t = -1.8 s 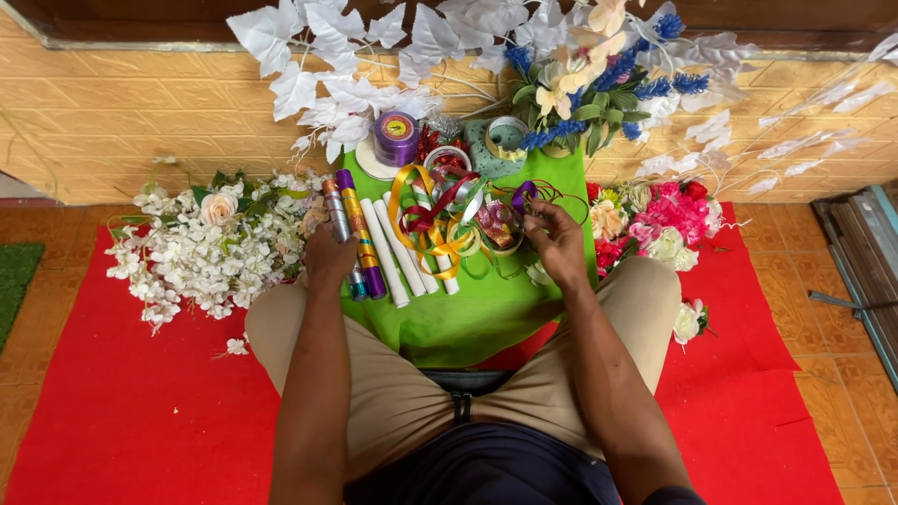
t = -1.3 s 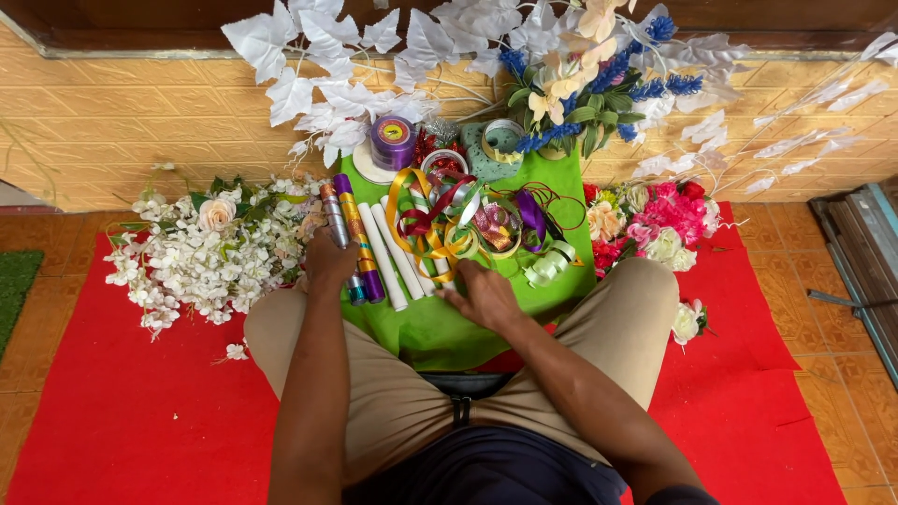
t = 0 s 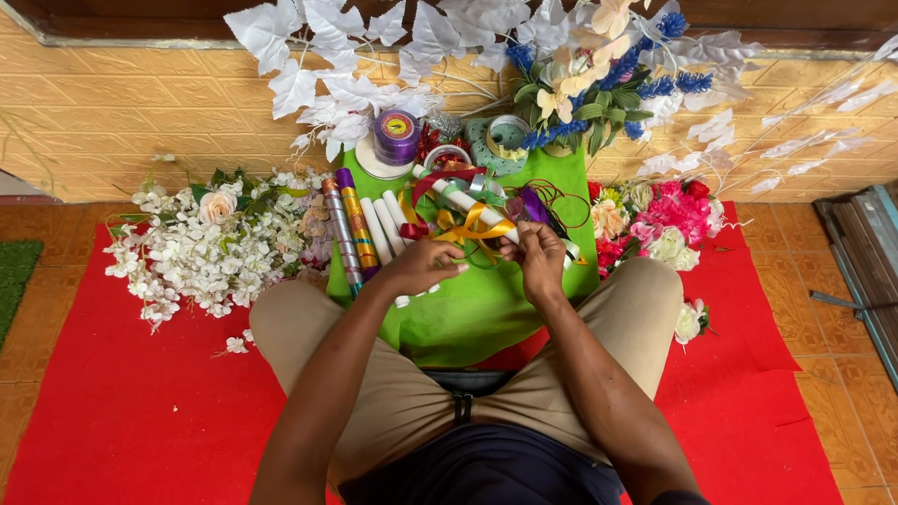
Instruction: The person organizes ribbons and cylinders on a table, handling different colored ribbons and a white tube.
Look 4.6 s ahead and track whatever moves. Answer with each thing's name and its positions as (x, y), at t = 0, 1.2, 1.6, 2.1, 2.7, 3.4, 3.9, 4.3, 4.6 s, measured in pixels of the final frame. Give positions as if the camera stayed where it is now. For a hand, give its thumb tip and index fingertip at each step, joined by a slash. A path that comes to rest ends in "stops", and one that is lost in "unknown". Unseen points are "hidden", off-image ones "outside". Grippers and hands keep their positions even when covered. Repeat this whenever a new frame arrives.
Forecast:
white tube: (491, 219) (465, 211) (462, 209) (449, 217) (419, 242) (414, 245) (416, 245) (415, 235) (407, 227)
dark red ribbon: (435, 191) (439, 173) (434, 170) (442, 166) stops
left hand: (461, 271)/(462, 259) (425, 198)/(397, 158) (402, 154)/(406, 139) (399, 171)/(397, 160) (401, 228)/(388, 218) (401, 236)/(390, 224) (392, 232)/(383, 219) (404, 225)/(371, 208) (407, 216)/(392, 203)
right hand: (523, 226)/(516, 228) (516, 233)/(511, 228) (521, 231)/(515, 229) (502, 242)/(496, 237) (446, 292)/(447, 275) (433, 303)/(437, 281) (434, 301)/(439, 279) (442, 289)/(444, 264) (436, 294)/(437, 270)

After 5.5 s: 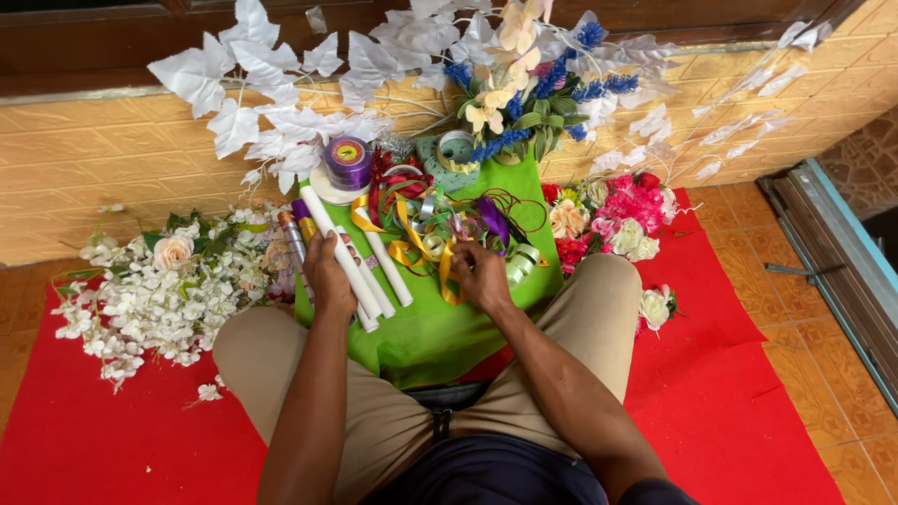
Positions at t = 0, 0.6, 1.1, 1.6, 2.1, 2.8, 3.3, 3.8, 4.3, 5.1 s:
white tube: (341, 252) (362, 264) (406, 276) (347, 255) (307, 253) (311, 254) (314, 254) (317, 257) (328, 261) (356, 263)
yellow ribbon: (425, 250) (433, 256) (431, 268) (398, 254) (396, 254) (401, 260) (399, 259) (394, 263) (428, 225) (408, 206)
left hand: (330, 235)/(332, 227) (363, 238)/(367, 234) (435, 266)/(422, 252) (369, 237)/(354, 224) (321, 227)/(302, 222) (321, 227)/(303, 225) (327, 229)/(308, 224) (326, 238)/(316, 223) (337, 233)/(323, 229) (372, 239)/(360, 234)
right hand: (454, 261)/(450, 253) (482, 237)/(480, 227) (438, 267)/(433, 255) (466, 252)/(460, 242) (465, 255)/(458, 247) (443, 279)/(436, 273) (431, 294)/(423, 261) (431, 295)/(426, 287) (446, 205)/(441, 201) (421, 182)/(411, 178)

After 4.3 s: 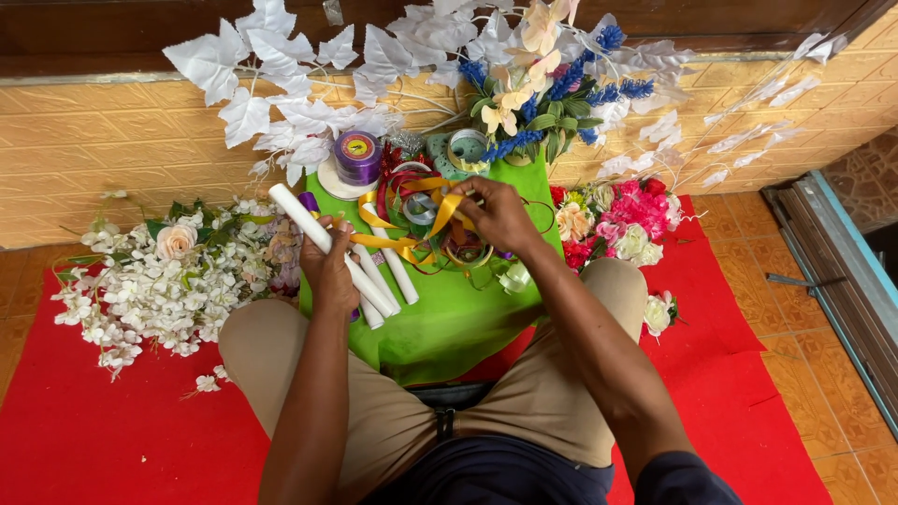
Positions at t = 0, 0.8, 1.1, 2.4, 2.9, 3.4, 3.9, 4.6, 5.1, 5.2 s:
white tube: (334, 251) (362, 255) (362, 255) (354, 254) (377, 235) (374, 242) (355, 244) (316, 245) (299, 247) (302, 248)
yellow ribbon: (438, 219) (421, 197) (412, 184) (418, 145) (412, 186) (442, 169) (423, 202) (385, 227) (377, 228) (375, 228)
left hand: (344, 223)/(330, 219) (379, 231)/(367, 225) (373, 229)/(366, 225) (364, 229)/(356, 228) (409, 219)/(389, 210) (399, 224)/(387, 226) (375, 218)/(368, 228) (318, 220)/(319, 222) (286, 217)/(297, 227) (291, 217)/(302, 225)
right hand: (456, 199)/(451, 195) (433, 175)/(424, 170) (420, 167)/(411, 156) (420, 100)/(405, 95) (403, 146)/(388, 147) (470, 118)/(458, 127) (436, 157)/(419, 155) (407, 226)/(400, 193) (407, 260)/(400, 245) (423, 249)/(419, 244)

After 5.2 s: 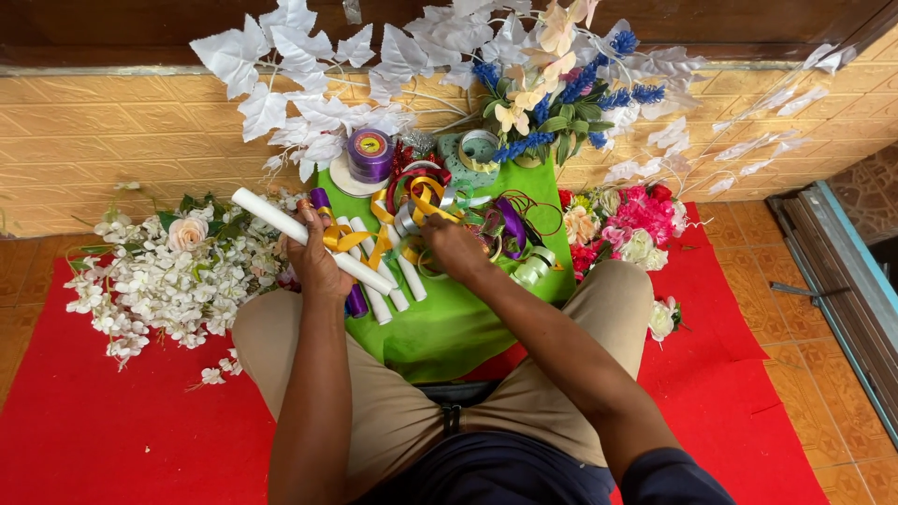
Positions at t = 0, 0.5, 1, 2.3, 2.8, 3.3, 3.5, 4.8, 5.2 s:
white tube: (314, 241) (321, 242) (332, 241) (396, 258) (360, 247) (318, 242) (317, 244) (344, 190) (379, 231)
yellow ribbon: (386, 224) (448, 199) (447, 196) (448, 212) (433, 232) (426, 239) (432, 237) (426, 224) (445, 224)
left hand: (305, 210)/(315, 219) (302, 215)/(318, 214) (346, 212)/(336, 212) (426, 248)/(414, 234) (389, 230)/(374, 219) (341, 219)/(323, 213) (340, 219)/(323, 216) (368, 178)/(362, 170) (402, 227)/(401, 223)
right hand: (432, 246)/(428, 241) (504, 182)/(502, 171) (494, 210)/(497, 189) (448, 275)/(444, 274) (456, 270)/(452, 270) (458, 265)/(456, 264) (458, 272)/(453, 269) (457, 270)/(453, 252) (461, 272)/(458, 251)

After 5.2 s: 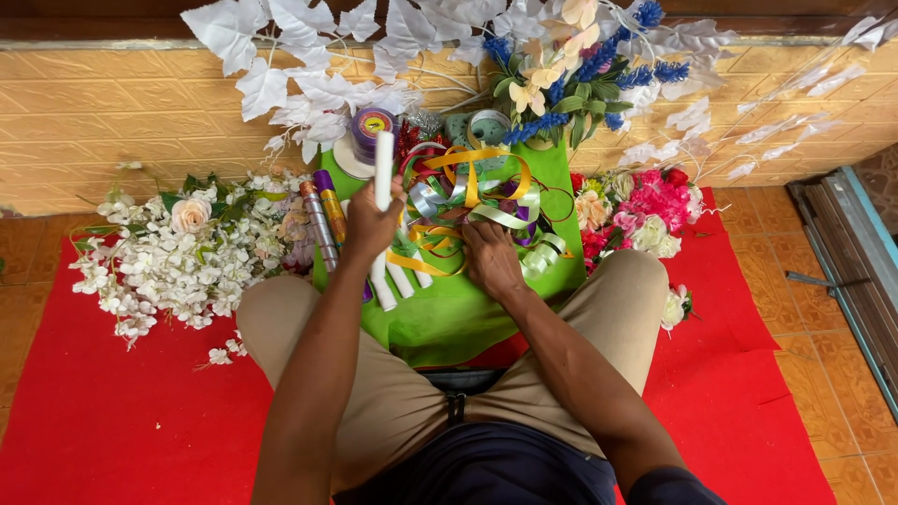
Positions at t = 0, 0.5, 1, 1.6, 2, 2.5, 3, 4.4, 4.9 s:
white tube: (382, 206) (377, 219) (356, 214) (351, 212) (363, 217) (405, 230) (380, 225) stops
silver ribbon: (427, 198) (427, 198) (427, 198) (427, 198) (427, 198) (427, 198) (427, 203) (446, 137) (449, 140)
left hand: (406, 203)/(404, 198) (395, 208)/(396, 199) (377, 200)/(375, 195) (369, 192)/(366, 189) (386, 198)/(383, 192) (431, 226)/(430, 219) (400, 207)/(399, 205) (396, 202)/(394, 202) (407, 206)/(400, 206)
right hand: (466, 250)/(463, 229) (466, 245)/(464, 227) (467, 245)/(463, 232) (465, 246)/(458, 234) (463, 246)/(456, 237) (461, 247)/(454, 238) (451, 239)/(441, 227) (471, 108)/(476, 83) (475, 105)/(472, 83)

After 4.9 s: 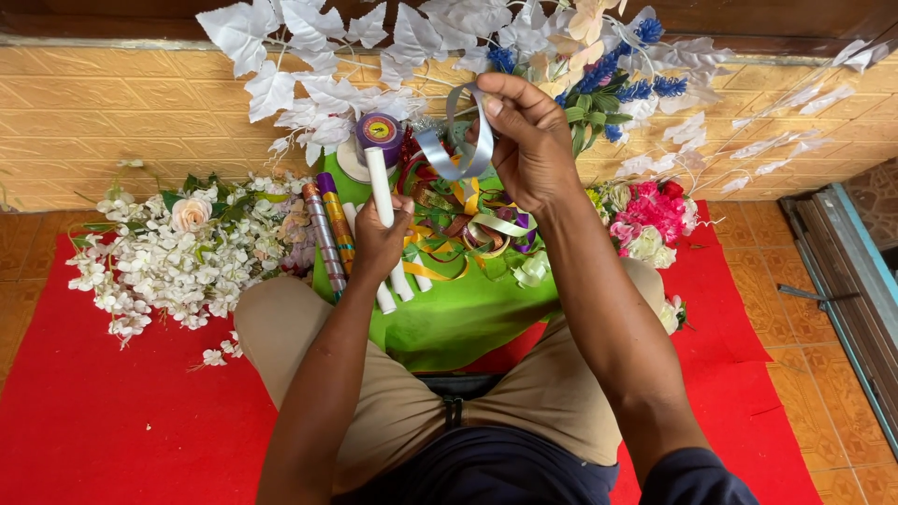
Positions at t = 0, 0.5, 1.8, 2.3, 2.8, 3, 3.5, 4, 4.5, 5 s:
white tube: (386, 219) (402, 221) (406, 219) (390, 217) (381, 220) (389, 219) (406, 240) (420, 249) (371, 226) (366, 226)
silver ribbon: (460, 137) (419, 190) (436, 181) (388, 243) (446, 207) (497, 177) (477, 200) (458, 219) (429, 176) (426, 224)
left hand: (410, 206)/(404, 206) (435, 217)/(418, 208) (444, 217)/(428, 204) (416, 218)/(405, 206) (383, 193)/(395, 196) (361, 187)/(401, 184) (417, 206)/(423, 212) (434, 221)/(437, 220) (378, 191)/(373, 195) (370, 193)/(362, 191)
right hand: (483, 106)/(481, 85) (438, 155)/(429, 137) (463, 156)/(457, 136) (397, 229)/(390, 212) (464, 191)/(461, 172) (515, 166)/(518, 142) (494, 188)/(497, 163) (480, 204)/(482, 188) (475, 146)/(475, 126) (489, 203)/(490, 191)

